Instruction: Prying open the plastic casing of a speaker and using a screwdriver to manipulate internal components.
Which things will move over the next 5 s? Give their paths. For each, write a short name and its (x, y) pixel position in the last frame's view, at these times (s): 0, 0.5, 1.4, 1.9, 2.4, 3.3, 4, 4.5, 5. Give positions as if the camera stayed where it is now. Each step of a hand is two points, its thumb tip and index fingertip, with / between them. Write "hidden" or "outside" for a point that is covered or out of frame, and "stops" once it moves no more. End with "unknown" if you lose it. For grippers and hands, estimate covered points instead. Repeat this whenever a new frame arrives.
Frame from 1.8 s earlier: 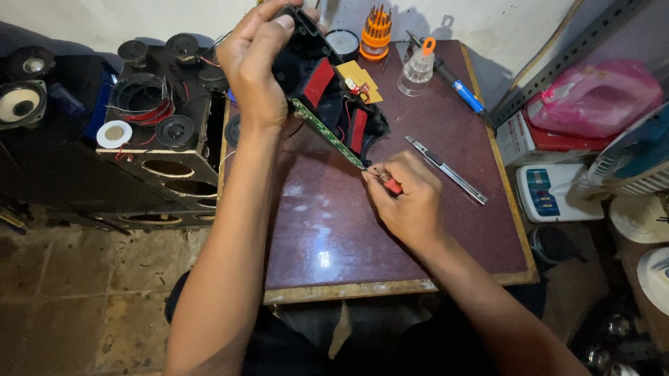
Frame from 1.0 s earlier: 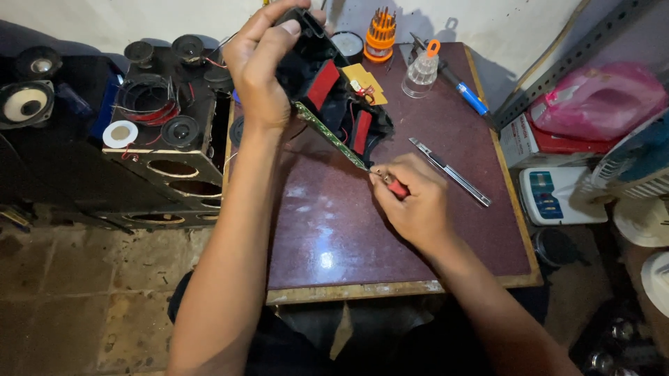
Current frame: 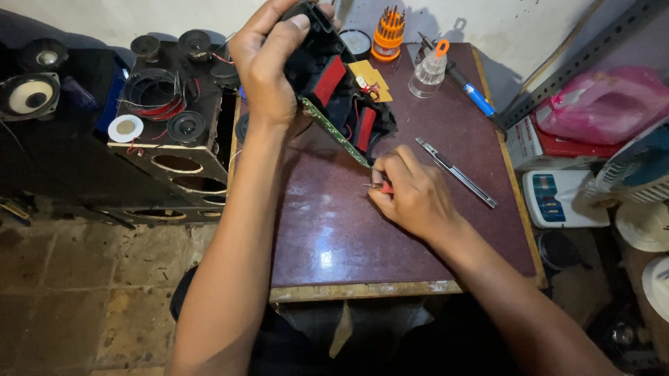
black plastic speaker casing with red pads: (336, 89) (337, 90) (337, 89) (338, 90) (337, 89) (338, 88) (335, 88) (334, 96) (340, 116)
small red screwdriver: (387, 188) (397, 185) (388, 191) (393, 185) (398, 187) (389, 187) (420, 171) (456, 150) (442, 160)
left hand: (303, 24)/outside (310, 27)/(324, 1) (306, 27)/(322, 9) (313, 30)/(330, 12) (309, 29)/(324, 11) (312, 28)/(332, 13) (235, 2)/outside (247, 4)/(319, 1) (242, 7)/(336, 26)
right hand: (382, 177)/(385, 179) (393, 178)/(387, 176) (375, 172)/(380, 172) (390, 178)/(386, 181) (380, 177)/(378, 171) (384, 177)/(384, 180) (396, 153)/(414, 167) (435, 130)/(435, 140) (411, 146)/(404, 159)

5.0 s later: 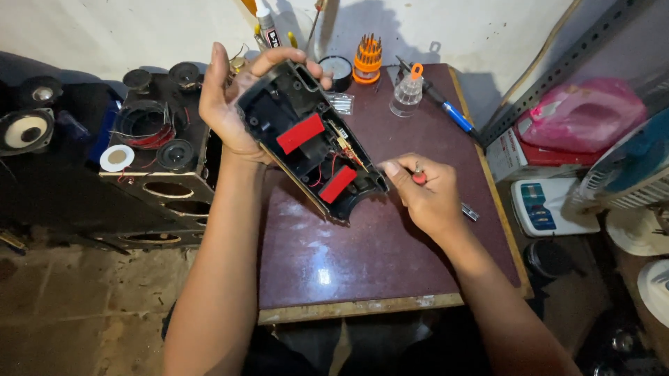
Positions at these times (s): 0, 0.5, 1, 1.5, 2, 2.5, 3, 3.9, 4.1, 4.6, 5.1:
black plastic speaker casing with red pads: (311, 144) (309, 143) (307, 133) stops
small red screwdriver: (419, 178) (415, 178) (408, 186) (394, 185) (393, 192) hidden hidden hidden hidden hidden hidden
left hand: (214, 51)/(302, 64) (209, 48)/(298, 60) (250, 43)/(305, 40) (245, 45)/(297, 45) (257, 52)/(300, 47) (256, 58)/(293, 47) (261, 77)/(291, 43) (262, 89)/(298, 47) stops
right hand: (388, 165)/(384, 178) (381, 175)/(378, 173) (393, 174)/(388, 172) (379, 178)/(376, 166) (380, 178)/(370, 162) (380, 186)/(370, 169) (378, 184)/(369, 169) (376, 185)/(367, 171) (376, 186)/(367, 184) (371, 175)/(365, 160) (374, 171)/(365, 158)

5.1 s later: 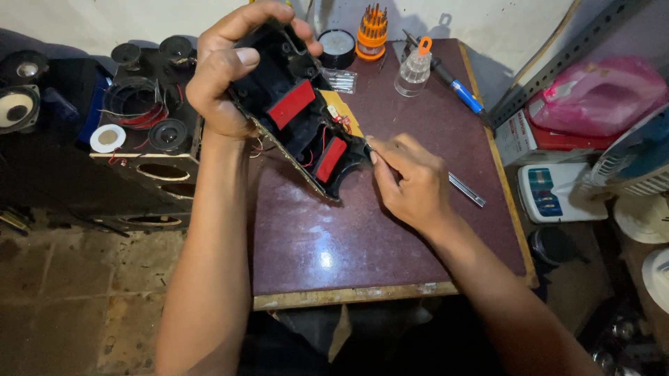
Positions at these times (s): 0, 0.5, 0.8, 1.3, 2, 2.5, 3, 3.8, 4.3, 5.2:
left hand: (250, 62)/(292, 17) (235, 57)/(274, 10) (248, 58)/(285, 14) (259, 62)/(299, 18) (257, 63)/(296, 20) (248, 63)/(288, 19) (240, 76)/(280, 27) (244, 74)/(282, 25) stops
right hand: (377, 154)/(367, 140) (379, 172)/(372, 163) (392, 161)/(385, 147) (384, 157)/(380, 143) (381, 157)/(376, 146) (387, 164)/(384, 154) (379, 163)/(394, 180) (384, 162)/(407, 179) (385, 159)/(388, 167) (384, 161)/(382, 163)

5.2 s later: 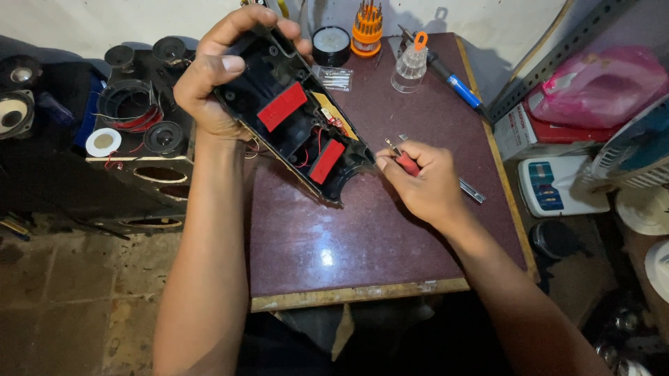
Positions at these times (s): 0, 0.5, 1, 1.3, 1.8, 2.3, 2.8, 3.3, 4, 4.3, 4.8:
black plastic speaker casing with red pads: (296, 117) (296, 117) (303, 116) (304, 116) (305, 118) (323, 115) (317, 122) (298, 99) (297, 112) (308, 121) (326, 133)
small red screwdriver: (406, 162) (405, 155) (404, 154) (404, 153) (397, 163) (393, 164) (389, 200) (402, 192) (419, 138) (396, 116) (406, 118)
silver utility knife: (468, 190) (468, 190) (468, 190) (468, 190) (468, 190) (468, 190) (468, 190) (413, 156) (405, 164) (400, 168) (391, 178)
left hand: (236, 71)/(274, 19) (237, 72)/(276, 20) (244, 66)/(288, 11) (246, 66)/(289, 12) (235, 16)/outside (330, 35)/outside (311, 50)/(363, 11) outside (214, 11)/(289, 8) (238, 18)/(294, 17) (255, 29)/(305, 36)
right hand: (381, 159)/(379, 161) (379, 157)/(379, 161) (381, 161)/(378, 162) (381, 162)/(377, 159) (373, 169)/(410, 179) (369, 169)/(378, 168) (388, 194)/(394, 191) (415, 153)/(418, 143) (412, 142)/(436, 147) (386, 123)/(405, 120) (397, 163)/(387, 161)

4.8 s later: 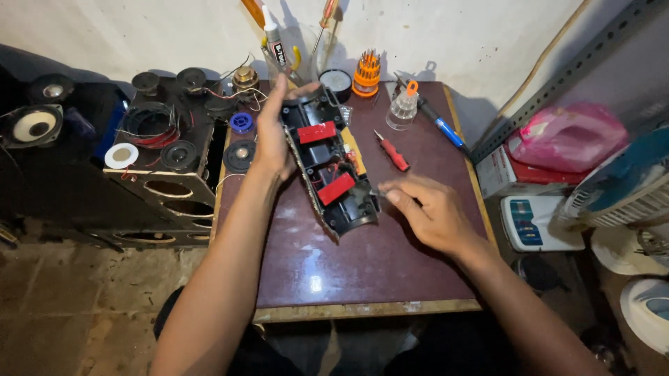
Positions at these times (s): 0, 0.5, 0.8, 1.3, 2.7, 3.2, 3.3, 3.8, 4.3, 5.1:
black plastic speaker casing with red pads: (327, 160) (352, 180) (345, 181) (343, 183) (343, 189) stops
silver utility knife: (383, 194) (390, 208) (385, 213) (377, 227) (384, 228) (387, 235) (387, 235) (380, 233) (375, 230) (382, 231)
left hand: (275, 70)/(315, 77) (318, 93)/(342, 99) (325, 111)/(334, 104) (323, 109)/(329, 106) (329, 113)/(332, 108) stops
right hand: (388, 189)/(380, 187) (398, 206)/(384, 205) (388, 216)/(378, 210) (381, 224)/(374, 220) (386, 234)/(379, 235) (376, 245)/(378, 236) (375, 242)/(376, 236) (377, 244)/(375, 234) (371, 250)/(377, 231) (371, 249)/(379, 232)

